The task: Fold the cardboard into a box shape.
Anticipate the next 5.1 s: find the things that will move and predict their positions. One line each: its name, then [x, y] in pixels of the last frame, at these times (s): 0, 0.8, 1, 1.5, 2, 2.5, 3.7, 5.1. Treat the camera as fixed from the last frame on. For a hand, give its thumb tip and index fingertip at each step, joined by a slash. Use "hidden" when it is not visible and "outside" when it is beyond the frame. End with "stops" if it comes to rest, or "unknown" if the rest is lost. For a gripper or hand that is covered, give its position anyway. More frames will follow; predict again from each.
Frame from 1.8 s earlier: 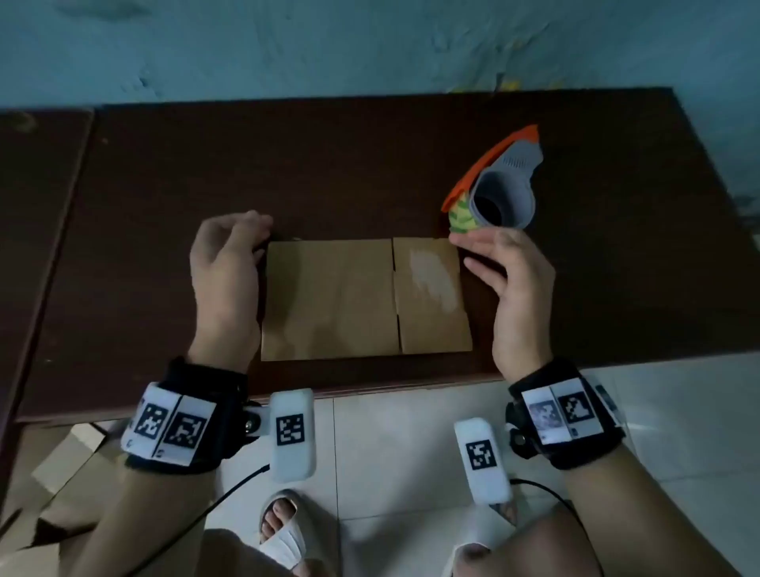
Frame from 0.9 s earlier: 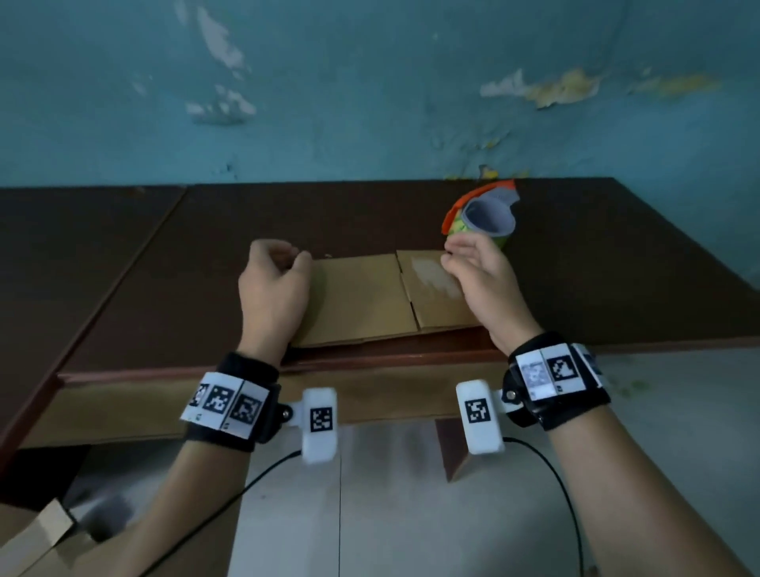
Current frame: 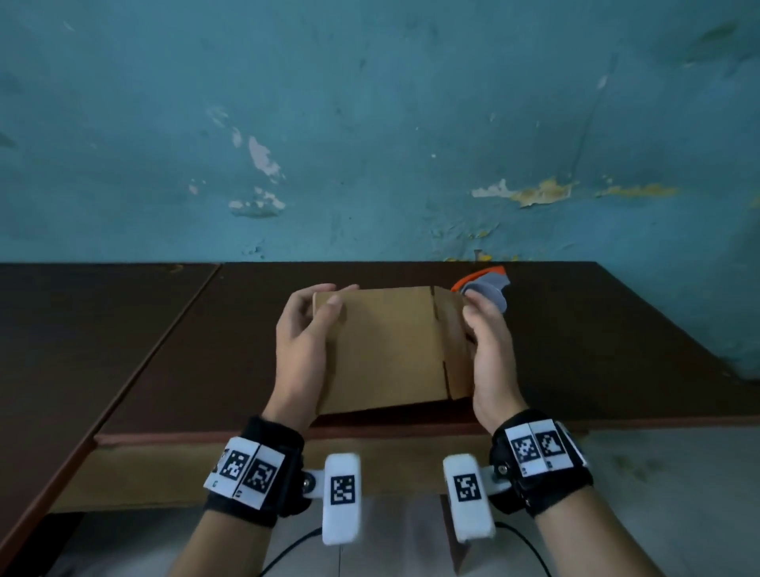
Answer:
brown cardboard box: [389, 347] [407, 351] [409, 352] [405, 357] [398, 357] [395, 358] [400, 360] [395, 366]
left hand: [338, 294]/[335, 291] [344, 301]/[358, 281] [350, 308]/[369, 308] [362, 334]/[377, 306] [354, 334]/[374, 301] [341, 309]/[341, 262] [371, 335]/[364, 285] [365, 322]/[366, 328]
right hand: [465, 304]/[463, 287] [477, 294]/[450, 287] [474, 302]/[453, 287] [459, 311]/[438, 294] [437, 314]/[432, 297] [429, 335]/[428, 306] [427, 332]/[428, 308] [429, 325]/[424, 315]

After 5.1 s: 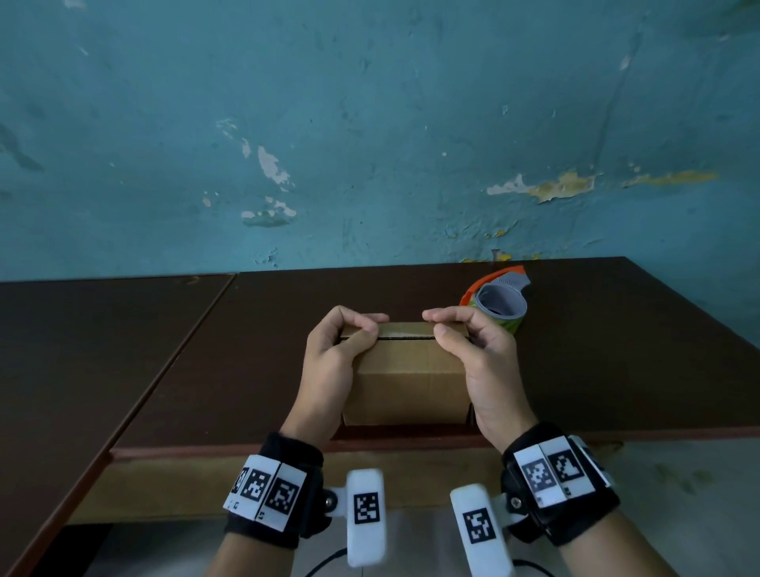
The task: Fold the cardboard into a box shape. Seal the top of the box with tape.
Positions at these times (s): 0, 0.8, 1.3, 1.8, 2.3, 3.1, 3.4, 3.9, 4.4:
brown cardboard box: [405, 374] [408, 374] [412, 374] [412, 371] [409, 375] [425, 373] [417, 377] [406, 383] [406, 383]
orange tape dispenser with tape roll: [498, 296] [498, 296] [498, 296] [498, 296] [497, 305] [440, 256] [423, 276] [410, 275] [404, 278]
left hand: [373, 328]/[374, 334] [378, 335]/[385, 316] [382, 330]/[381, 317] [381, 330]/[380, 317] [380, 327]/[378, 316] [397, 328]/[390, 319] [392, 332]/[390, 324] [306, 297]/[339, 326] [316, 317]/[339, 322]
right hand: [440, 330]/[435, 320] [443, 340]/[444, 331] [443, 339]/[446, 328] [484, 313]/[476, 299] [487, 329]/[495, 330] [500, 227]/[458, 231] [440, 301]/[433, 262] [429, 293]/[423, 267] [424, 293]/[419, 269]

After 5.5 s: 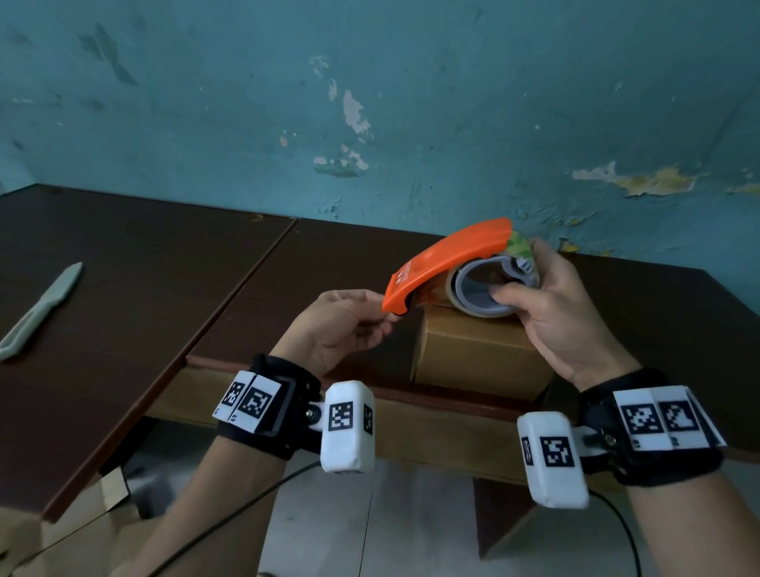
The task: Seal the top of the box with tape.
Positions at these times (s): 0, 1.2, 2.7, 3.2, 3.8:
left hand: [387, 319]/[395, 314] [413, 326]/[408, 340] [432, 354]/[442, 339] [471, 309]/[458, 293] [469, 308]/[468, 296]
right hand: [488, 293]/[488, 262] [478, 287]/[486, 251] [484, 285]/[493, 249] [483, 282]/[494, 248] [502, 283]/[515, 239]

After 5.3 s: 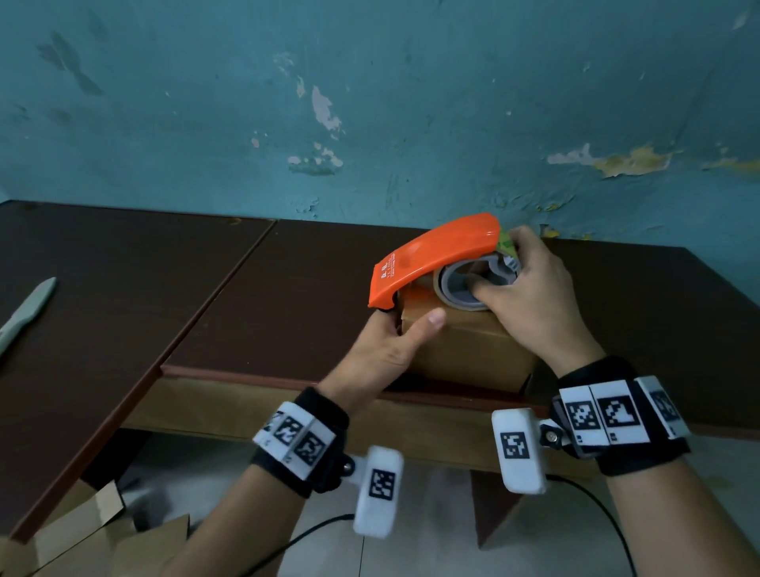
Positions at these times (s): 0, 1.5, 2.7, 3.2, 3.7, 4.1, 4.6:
left hand: [440, 309]/[435, 289] [348, 307]/[352, 303] [389, 313]/[385, 314] [395, 307]/[385, 317] [436, 313]/[432, 283] [447, 307]/[444, 285] [443, 311]/[451, 289]
right hand: [466, 282]/[488, 255] [475, 275]/[485, 253] [474, 270]/[486, 255] [475, 271]/[487, 258] [477, 271]/[486, 257] [475, 270]/[487, 257] [475, 264]/[489, 240]

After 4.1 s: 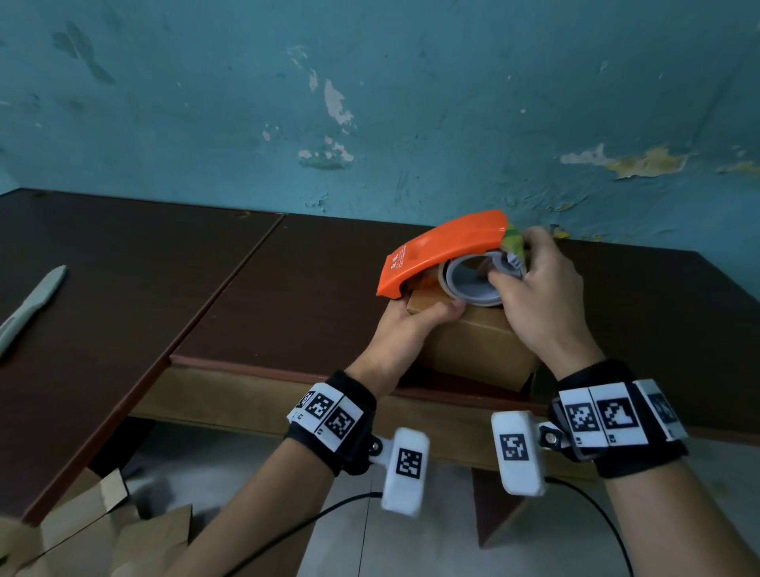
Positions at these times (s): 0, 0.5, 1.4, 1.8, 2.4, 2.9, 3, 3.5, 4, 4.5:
brown cardboard box: [470, 338] [473, 337] [481, 339] [482, 338] [488, 338] [492, 337] [493, 338] [490, 334] [488, 335] [513, 338]
orange tape dispenser with tape roll: [458, 257] [463, 255] [492, 249] [503, 246] [551, 241] [552, 255] [552, 255] [551, 257] [550, 261] [559, 262]
left hand: [459, 304]/[456, 282] [454, 308]/[463, 286] [466, 307]/[444, 273] [460, 311]/[445, 282] [463, 310]/[444, 285] [473, 315]/[449, 270] [472, 313]/[450, 273] [436, 262]/[452, 268] [441, 290]/[452, 264] [449, 264]/[464, 270]
right hand: [489, 268]/[501, 254] [489, 261]/[504, 237] [513, 253]/[527, 238] [529, 250]/[544, 223] [582, 245]/[605, 217] [585, 249]/[587, 214] [586, 249]/[586, 214] [587, 255]/[587, 214] [586, 260]/[586, 217] [595, 260]/[596, 221]

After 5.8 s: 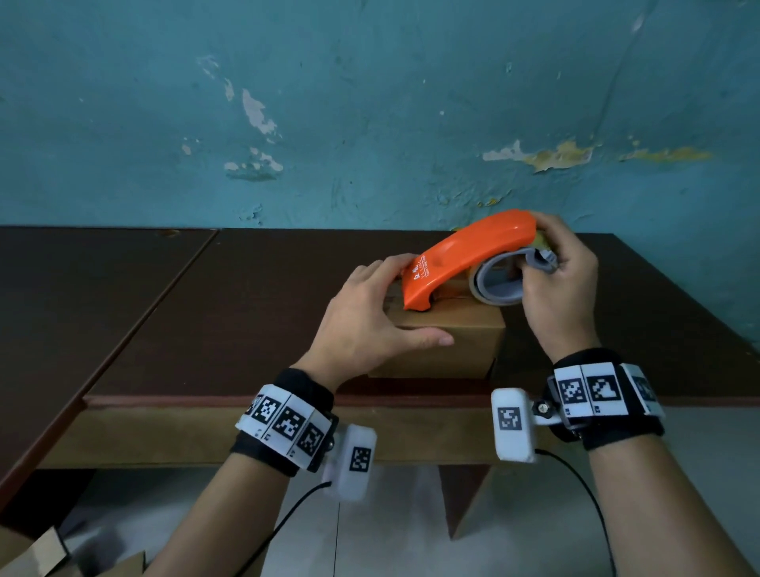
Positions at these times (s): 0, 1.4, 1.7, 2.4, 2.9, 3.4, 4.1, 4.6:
brown cardboard box: [437, 330] [388, 324] stops
orange tape dispenser with tape roll: [483, 257] [506, 245] [506, 235] [504, 210] [506, 230] [503, 242] [498, 247] [500, 249]
left hand: [452, 341]/[418, 257] [391, 331]/[337, 231] [391, 333]/[336, 227] [392, 332]/[336, 231] [390, 332]/[340, 232] [389, 333]/[351, 234] [386, 334]/[380, 270] [428, 318]/[377, 243]
right hand: [517, 251]/[509, 218] [536, 248]/[530, 206] [540, 237]/[535, 195] [541, 210]/[540, 179] [548, 231]/[536, 184] [544, 239]/[529, 199] [539, 244]/[520, 207] [541, 247]/[524, 207]

